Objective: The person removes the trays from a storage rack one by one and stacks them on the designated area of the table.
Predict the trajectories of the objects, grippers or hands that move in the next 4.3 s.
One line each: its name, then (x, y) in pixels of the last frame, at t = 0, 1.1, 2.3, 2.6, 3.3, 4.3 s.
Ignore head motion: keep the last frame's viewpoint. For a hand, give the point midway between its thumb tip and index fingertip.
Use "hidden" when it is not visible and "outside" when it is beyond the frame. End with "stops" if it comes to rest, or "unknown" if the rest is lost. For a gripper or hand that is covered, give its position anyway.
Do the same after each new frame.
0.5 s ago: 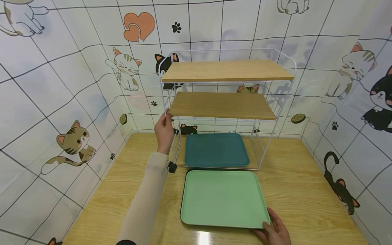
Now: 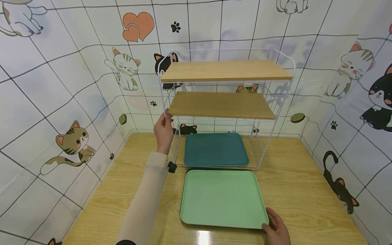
right hand: (268, 217) (270, 175) (250, 154) (250, 157) stops

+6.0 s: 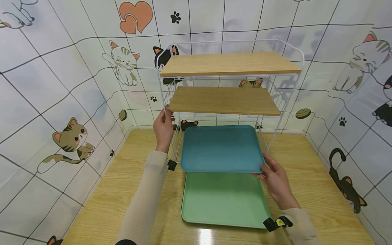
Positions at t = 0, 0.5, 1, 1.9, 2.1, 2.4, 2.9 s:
teal blue tray: (222, 148) (224, 156) (227, 168) (226, 185) (226, 187) (226, 188) (226, 194)
right hand: (265, 158) (269, 167) (274, 181) (272, 199) (271, 201) (272, 201) (274, 208)

